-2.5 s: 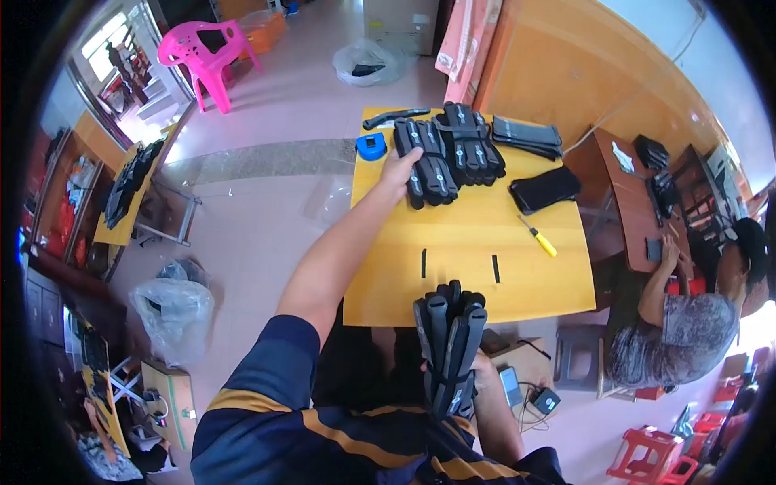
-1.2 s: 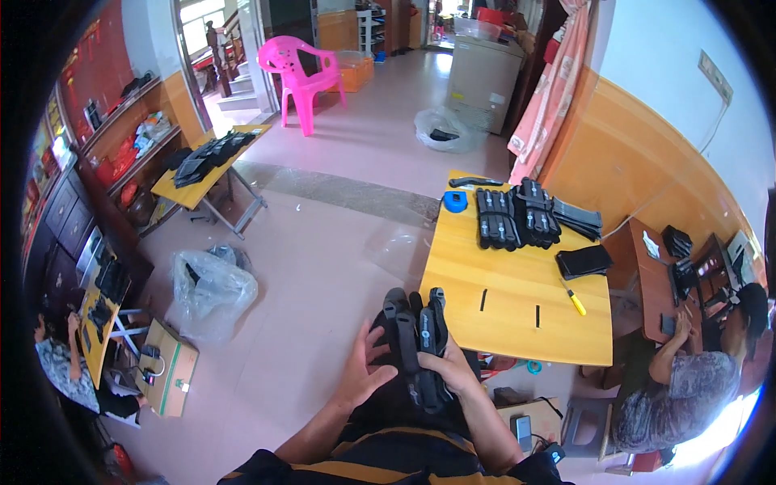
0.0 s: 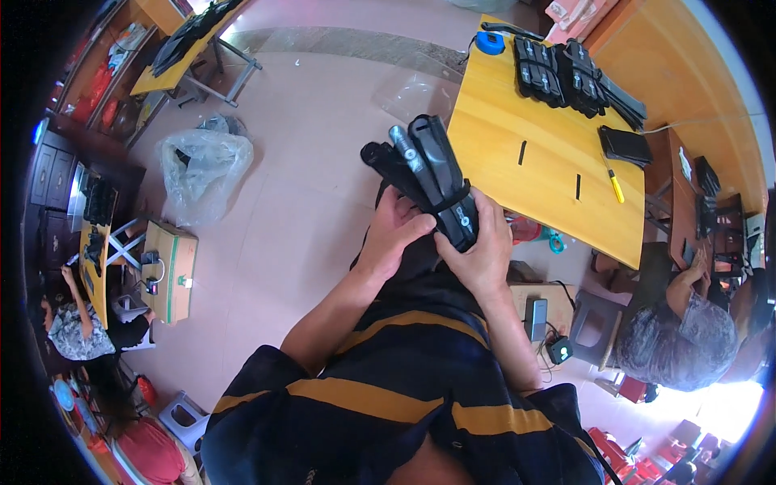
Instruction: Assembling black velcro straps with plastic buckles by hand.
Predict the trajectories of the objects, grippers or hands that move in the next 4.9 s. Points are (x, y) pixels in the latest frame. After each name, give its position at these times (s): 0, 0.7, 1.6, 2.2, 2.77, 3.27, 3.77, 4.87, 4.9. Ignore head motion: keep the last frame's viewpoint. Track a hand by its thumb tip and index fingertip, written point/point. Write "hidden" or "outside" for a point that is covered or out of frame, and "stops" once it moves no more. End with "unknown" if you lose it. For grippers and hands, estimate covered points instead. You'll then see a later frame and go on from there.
bundle of black and gray velcro straps: (430, 179) (470, 190) (464, 189) (447, 192) (426, 206) (419, 213) (415, 210) (416, 200) (416, 199)
thin dark binding strip: (451, 199) (473, 201) (461, 201) (444, 207) (430, 202) (421, 217) (415, 221) (409, 210) (409, 209)
left hand: (433, 222)/(418, 178) (448, 217)/(450, 182) (433, 208)/(442, 191) (429, 219)/(420, 212) (412, 208)/(414, 200) (407, 229)/(405, 229) (402, 229)/(404, 222) (404, 212)/(402, 207) (404, 211)/(402, 207)
right hand: (446, 235)/(476, 188) (463, 232)/(469, 195) (484, 230)/(444, 214) (460, 229)/(437, 214) (449, 225)/(416, 229) (430, 237)/(423, 228) (428, 227)/(429, 218) (421, 214)/(417, 205) (421, 214)/(417, 205)

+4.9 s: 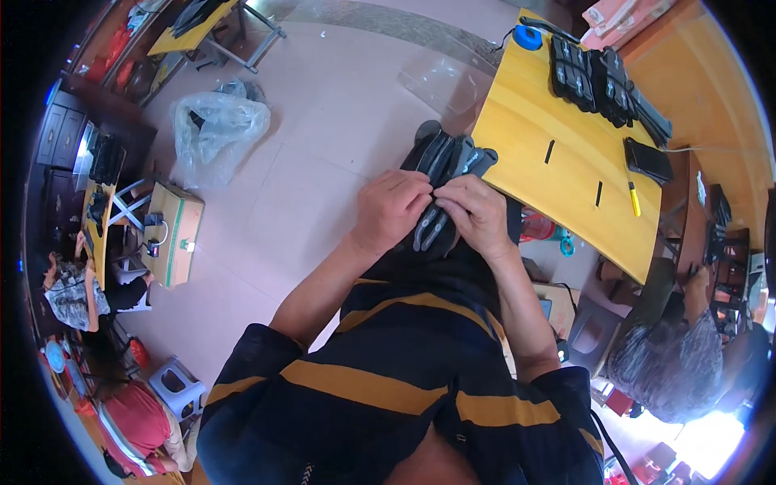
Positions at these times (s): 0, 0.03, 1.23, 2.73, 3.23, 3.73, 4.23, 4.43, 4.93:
bundle of black and gray velcro straps: (441, 184) (441, 183) (431, 182) (543, 233) (572, 199) (582, 197) (584, 192) (583, 194) (577, 197)
thin dark binding strip: (433, 194) (433, 193) (398, 207) (353, 157) (450, 44) (552, 39) (558, 52) (561, 56) (565, 67)
left hand: (427, 195)/(426, 190) (427, 195)/(427, 190) (394, 181)/(396, 179) (334, 98)/(335, 93) outside (581, 38)/(576, 39) (611, 80)/(611, 79) stops
right hand: (444, 200)/(442, 190) (444, 200)/(442, 190) (461, 188)/(453, 200) (566, 254)/(523, 202) (591, 221)/(555, 169) (597, 217)/(563, 172) (600, 210)/(566, 168) (598, 212)/(563, 171) (590, 214)/(556, 175)

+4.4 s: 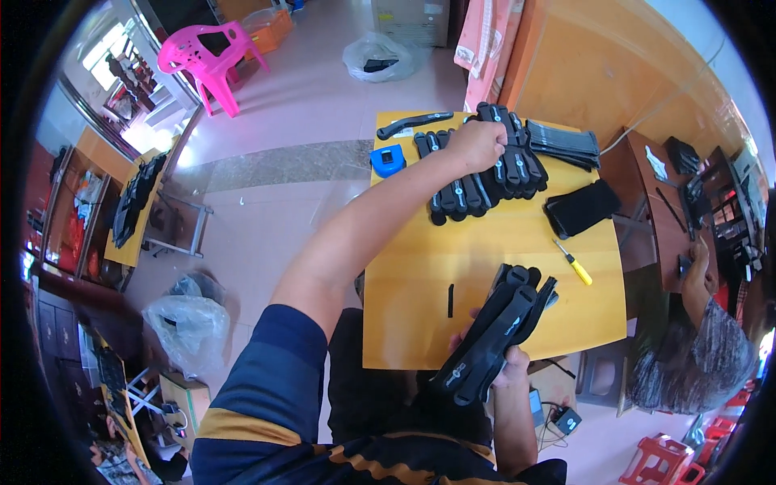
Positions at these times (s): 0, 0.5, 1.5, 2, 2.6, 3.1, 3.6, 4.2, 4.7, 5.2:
bundle of black and gray velcro straps: (497, 333) (492, 337) (420, 390) (424, 404) (448, 402) (452, 411) (438, 407) (434, 400) (436, 397) (432, 393)
thin dark binding strip: (427, 161) (441, 165) (449, 165) stops
left hand: (499, 150)/(497, 145) (500, 147)/(500, 137) (412, 397)/(405, 362) (408, 410)/(405, 386) (407, 438)/(401, 396) (415, 439)/(392, 422) (399, 403)/(406, 383) (415, 401)/(403, 390) (408, 397)/(416, 381) (396, 388)/(407, 374)
right hand: (514, 353)/(472, 310) (507, 357)/(466, 317) (422, 404)/(415, 364) (415, 414)/(416, 379) (420, 427)/(437, 375) (416, 412)/(450, 374) (433, 427)/(432, 378) (432, 399)/(429, 366) (430, 402)/(427, 365) (428, 406)/(422, 364)

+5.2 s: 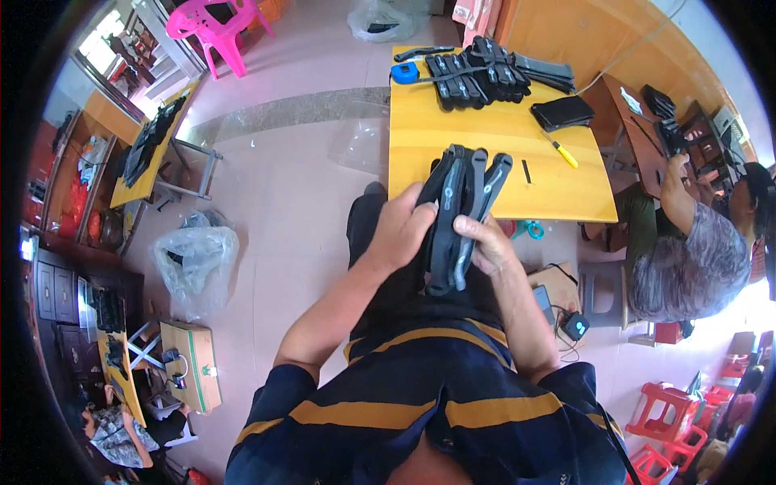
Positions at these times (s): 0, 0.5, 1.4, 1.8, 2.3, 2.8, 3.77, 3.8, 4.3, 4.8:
bundle of black and gray velcro straps: (458, 218) (470, 192) (476, 104) (514, 70) (507, 190) (503, 224) (477, 224) (477, 226) (514, 182) (473, 69)
black velcro strap: hidden (402, 185) (398, 150) (408, 159) (418, 165) (413, 116) stops
black and gray velcro strap with logo: hidden (409, 221) (406, 182) (407, 174) (414, 174) (420, 132) stops
left hand: (427, 206)/(434, 202) (394, 199)/(399, 202) (391, 165)/(393, 162) (412, 183)/(397, 165) (405, 179)/(396, 173) (427, 139)/(429, 122) (469, 211)/(457, 210) (468, 211)/(456, 211) (443, 195)/(443, 190) (414, 211)/(412, 202)
right hand: (457, 223)/(445, 201) (451, 220)/(453, 188) (490, 124)/(480, 88) (498, 76)/(505, 66) (497, 201)/(492, 180) (493, 233)/(489, 213) (464, 232)/(470, 205) (465, 234)/(470, 207) (503, 179)/(503, 165) (455, 67)/(481, 58)

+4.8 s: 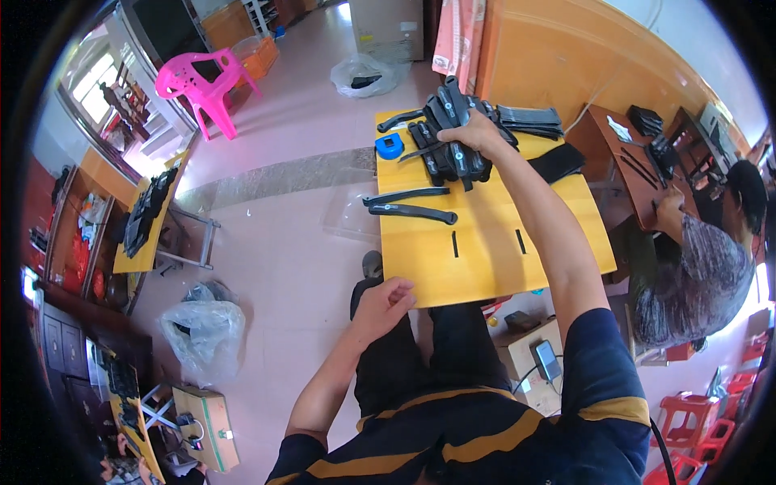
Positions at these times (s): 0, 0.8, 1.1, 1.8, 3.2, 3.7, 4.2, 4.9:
black velcro strap: (406, 194) (413, 195) (396, 209) (339, 259) (407, 284) hidden hidden hidden
black and gray velcro strap with logo: (413, 211) (420, 213) (403, 220) (463, 223) hidden (451, 315) (458, 347) (456, 334)
left hand: (412, 298)/(409, 287) (404, 217)/(409, 188) (388, 235)/(390, 216) (330, 259)/(347, 254) (416, 308)/(425, 303) (449, 354)/(450, 339) (456, 374)/(454, 363) (446, 345)/(444, 344)
right hand: (440, 137)/(465, 119) (462, 167)/(472, 141) (484, 230)/(484, 219) (447, 231)/(448, 220) outside outside (474, 345)/(470, 314) (457, 348)/(461, 328)

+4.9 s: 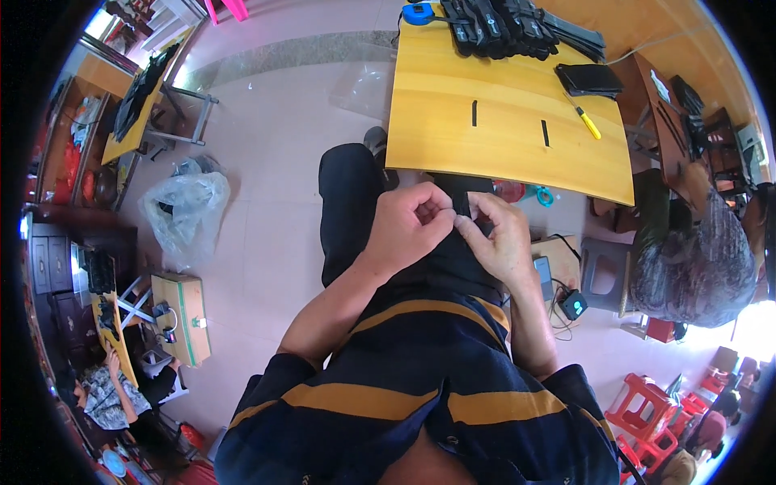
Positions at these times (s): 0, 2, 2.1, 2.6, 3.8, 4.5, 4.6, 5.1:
black velcro strap: hidden hidden hidden hidden hidden (431, 171) (382, 166) (332, 157)
black and gray velcro strap with logo: (461, 206) (458, 210) (459, 209) (458, 208) (473, 198) (550, 164) (586, 159) (594, 174)
left hand: (448, 213)/(446, 211) (447, 218)/(445, 220) (450, 215)/(446, 217) (447, 212)/(444, 215) (467, 212)/(460, 217) (349, 175)/(362, 180) (292, 169)/(302, 167) (244, 166)/(256, 153)
right hand: (459, 222)/(467, 200) (461, 214)/(465, 215) (464, 213)/(469, 213) (463, 214)/(470, 210) (474, 197)/(483, 193) (612, 166)/(601, 159) (632, 176)/(622, 169) (632, 177)/(623, 178)

